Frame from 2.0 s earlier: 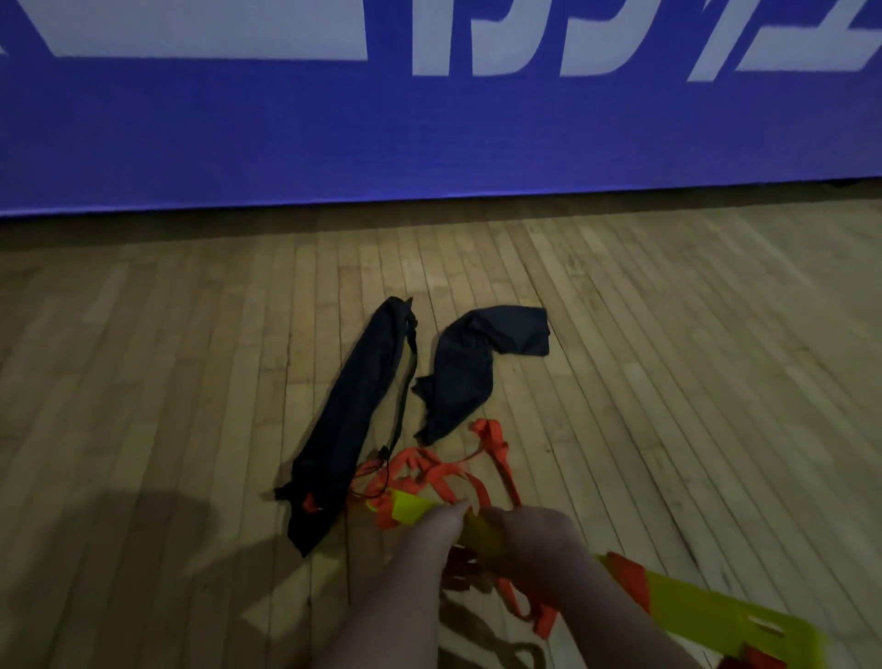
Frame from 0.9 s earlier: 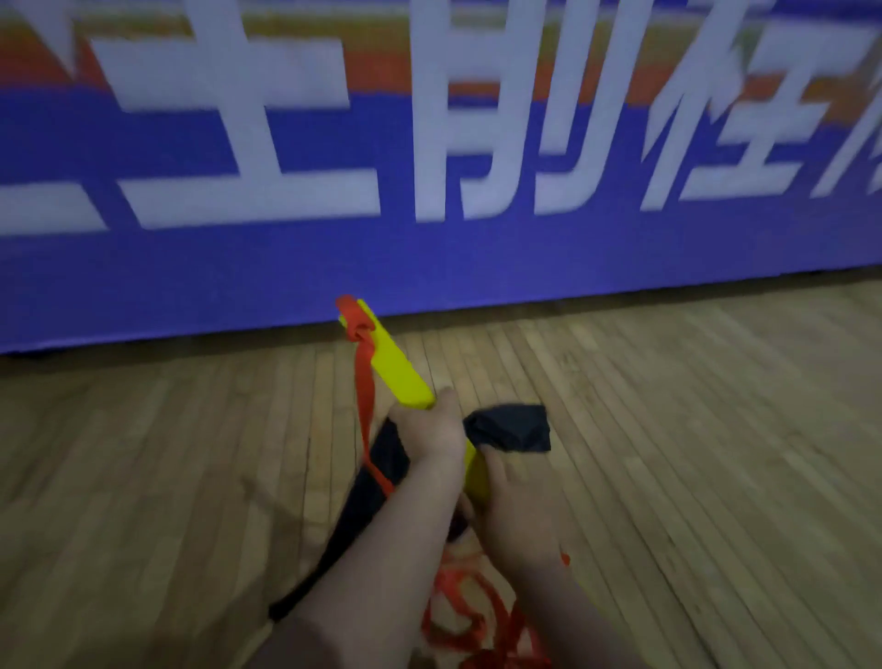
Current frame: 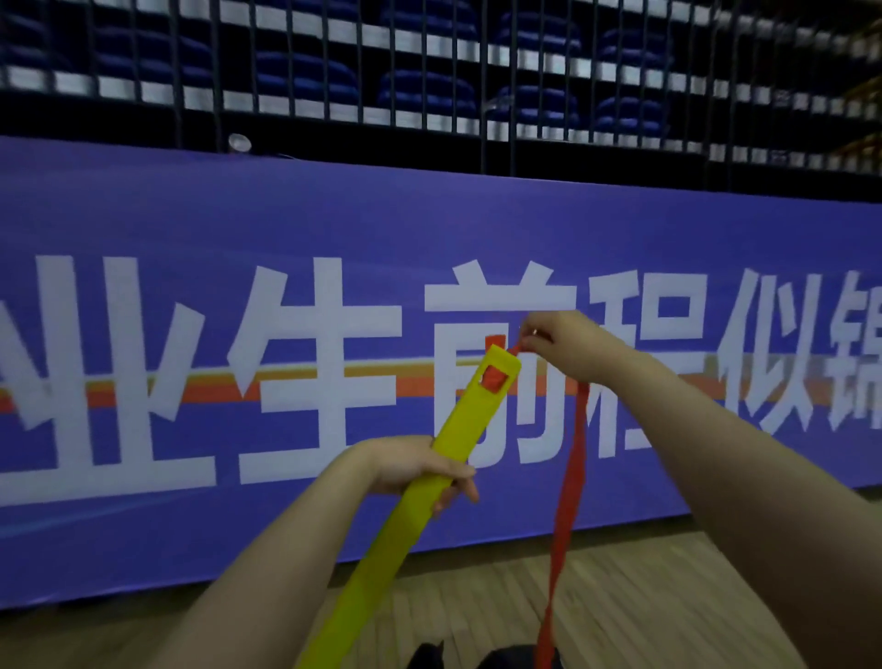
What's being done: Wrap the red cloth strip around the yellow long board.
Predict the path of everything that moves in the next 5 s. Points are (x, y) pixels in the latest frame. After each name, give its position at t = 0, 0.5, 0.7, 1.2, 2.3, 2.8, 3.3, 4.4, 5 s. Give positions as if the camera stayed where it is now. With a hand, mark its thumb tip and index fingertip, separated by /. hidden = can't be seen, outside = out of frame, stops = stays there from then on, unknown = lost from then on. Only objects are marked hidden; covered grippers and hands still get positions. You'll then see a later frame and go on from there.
long yellow board: (407, 524) (402, 453) (404, 449) (410, 457) (419, 488) (400, 451) (409, 476) (365, 441) (314, 451)
red cloth strip: (569, 497) (590, 511) (590, 495) (604, 490) (503, 559) (464, 538) (467, 547) (540, 611) (574, 626)
left hand: (477, 474)/(474, 499) (458, 449)/(450, 462) (463, 437)/(455, 448) (452, 441)/(437, 459) (417, 345)/(441, 387) (336, 314)/(383, 348) (330, 316)/(379, 346) (406, 429)/(416, 441) (364, 437)/(374, 445)
right hand: (521, 337)/(522, 346) (534, 360)/(536, 383) (533, 363)/(526, 397) (535, 356)/(551, 362) (470, 450)/(456, 404) (468, 517)/(446, 540) (467, 542)/(489, 594) (509, 542)/(502, 555) (534, 552)/(544, 580)

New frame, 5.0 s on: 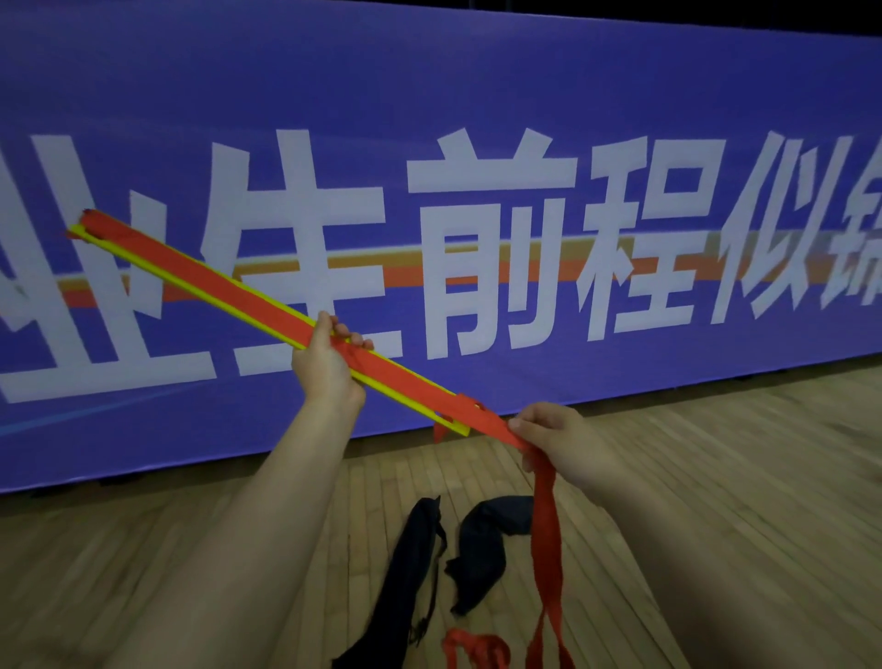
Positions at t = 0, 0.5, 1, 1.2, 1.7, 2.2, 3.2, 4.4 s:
long yellow board: (276, 327) (376, 399) (453, 422) (493, 450) (462, 483) (431, 451) (411, 458) (456, 450)
red cloth strip: (542, 476) (513, 479) (511, 499) (496, 483) (496, 482) (516, 422) (530, 422) (538, 394)
left hand: (330, 313)/(341, 321) (359, 380)/(364, 385) (463, 426)/(475, 427) (438, 363)/(477, 413) (429, 327)/(436, 329) (466, 274)/(483, 278) (475, 315)/(483, 364) (439, 329)/(467, 339)
right hand: (506, 415)/(514, 438) (500, 392)/(495, 398) (454, 393)/(461, 393) (461, 364)/(463, 373) (450, 373)/(479, 366) (470, 309)/(457, 260) (476, 324)/(459, 309) (490, 320)/(501, 335)

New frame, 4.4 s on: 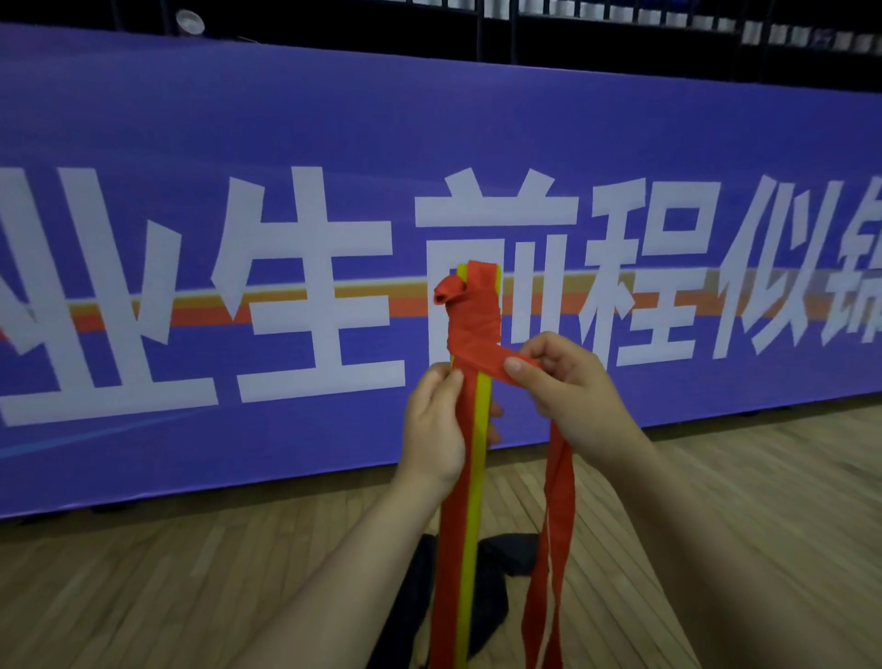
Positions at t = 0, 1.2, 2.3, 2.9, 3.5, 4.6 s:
long yellow board: (469, 490) (443, 498) (438, 521) (458, 524) (464, 531) (458, 519)
red cloth strip: (551, 435) (536, 454) (474, 421) (480, 423) (492, 431) (478, 454)
left hand: (452, 367)/(480, 377) (466, 391)/(487, 418) (448, 442)/(451, 460) (464, 477)/(476, 501) (470, 472)/(496, 530) (456, 495)/(483, 539)
right hand: (504, 360)/(514, 374) (486, 379)/(481, 368) (485, 416)/(490, 441) (474, 424)/(481, 445) (476, 437)/(484, 450) (481, 479)/(487, 481)

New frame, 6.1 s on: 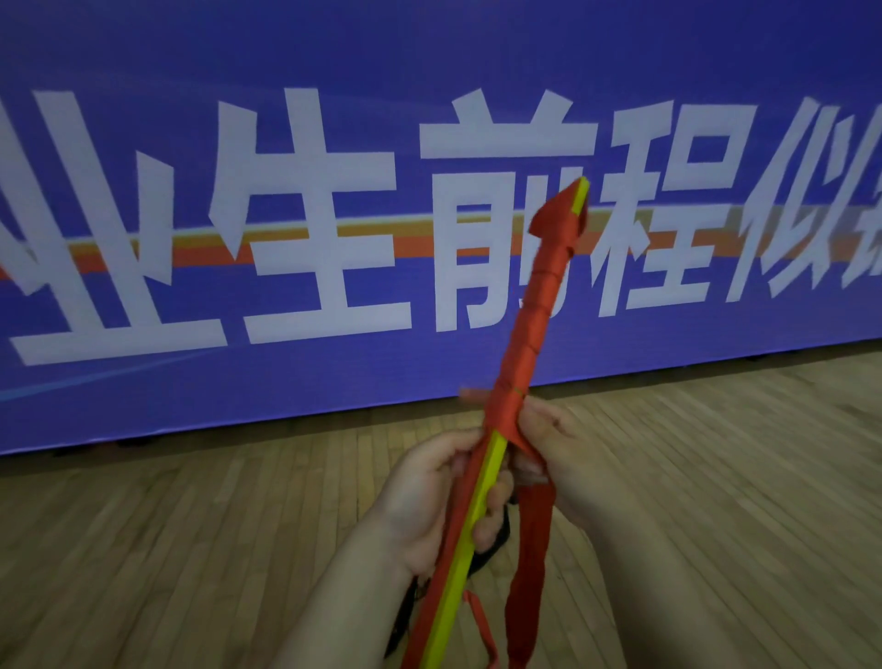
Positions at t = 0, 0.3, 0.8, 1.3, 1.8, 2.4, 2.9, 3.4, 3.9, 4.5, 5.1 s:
long yellow board: (493, 441) (491, 426) (498, 421) (496, 420) (464, 396) (490, 365) (494, 376) (510, 387) (515, 364) (477, 375) (475, 358)
red cloth strip: (511, 390) (514, 365) (526, 371) (516, 372) (469, 354) (503, 333) (504, 334) (521, 349) (529, 332) (489, 334) (486, 321)
left hand: (486, 428)/(514, 468) (482, 427)/(482, 453) (497, 416)/(520, 476) (477, 424)/(494, 449) (479, 408)/(488, 414) (486, 407)/(492, 422) (527, 456)/(491, 422) (531, 472)/(529, 468) (481, 414)/(497, 444) (450, 403)/(466, 422) (468, 397)/(476, 413)
right hand: (511, 406)/(469, 401) (489, 386)/(505, 412) (489, 409)/(489, 420) (504, 420)/(477, 401) (493, 396)/(506, 416) (500, 367)/(492, 370) (515, 390)/(496, 391) (509, 408)/(486, 416) (511, 388)/(470, 382) (491, 382)/(482, 388) (475, 392)/(467, 384)

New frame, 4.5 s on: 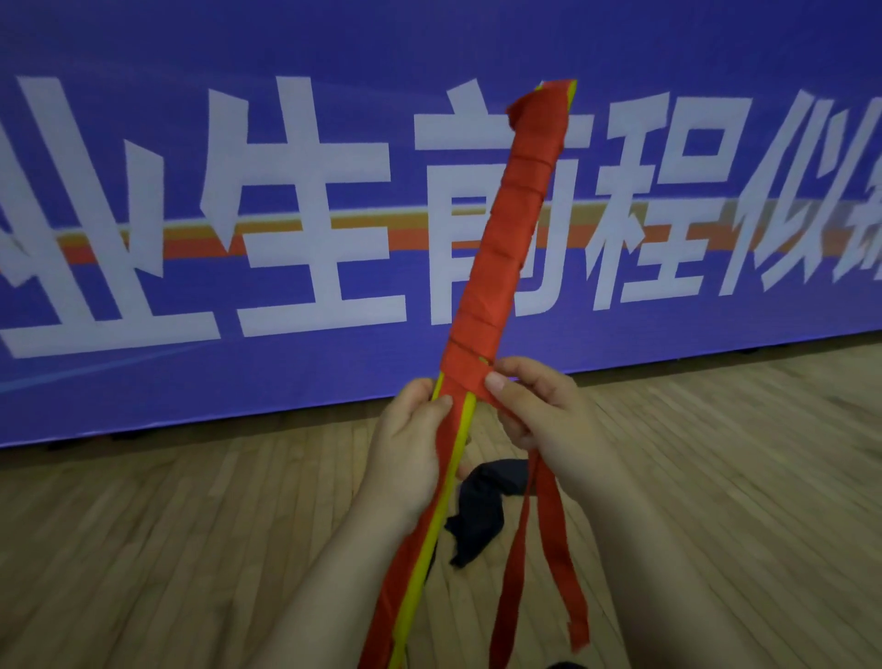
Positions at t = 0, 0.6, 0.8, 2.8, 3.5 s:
long yellow board: (469, 366) (467, 349) (475, 344) (492, 302) (468, 333)
red cloth strip: (481, 324) (478, 311) (484, 302) (502, 259) (473, 262)
left hand: (442, 393)/(458, 412) (460, 387)/(468, 404) (458, 398)/(477, 404) (471, 395)/(483, 404) (460, 387)/(478, 412)
right hand: (483, 372)/(474, 378) (466, 381)/(459, 374) (478, 384)/(476, 392) (491, 372)/(479, 381) (476, 373)/(469, 371)

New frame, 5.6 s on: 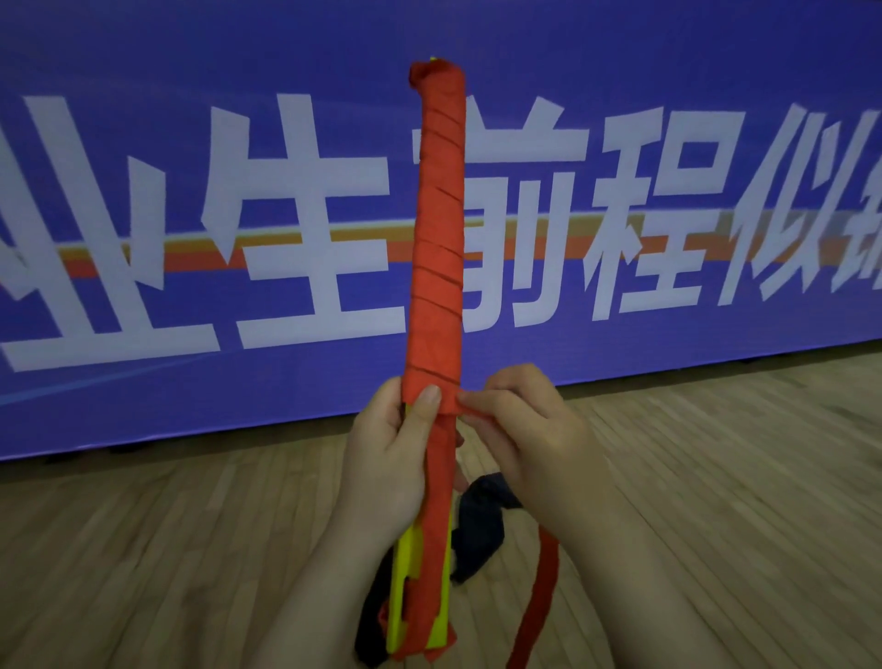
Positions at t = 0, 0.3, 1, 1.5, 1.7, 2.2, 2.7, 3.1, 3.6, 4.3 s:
long yellow board: hidden hidden (559, 353) (463, 315) (466, 316) (566, 320) (484, 303) (514, 318) (498, 288) (543, 327)
red cloth strip: hidden (452, 276) (591, 304) (458, 252) (477, 252) (615, 250) (498, 238) (536, 245) (522, 217) (584, 241)

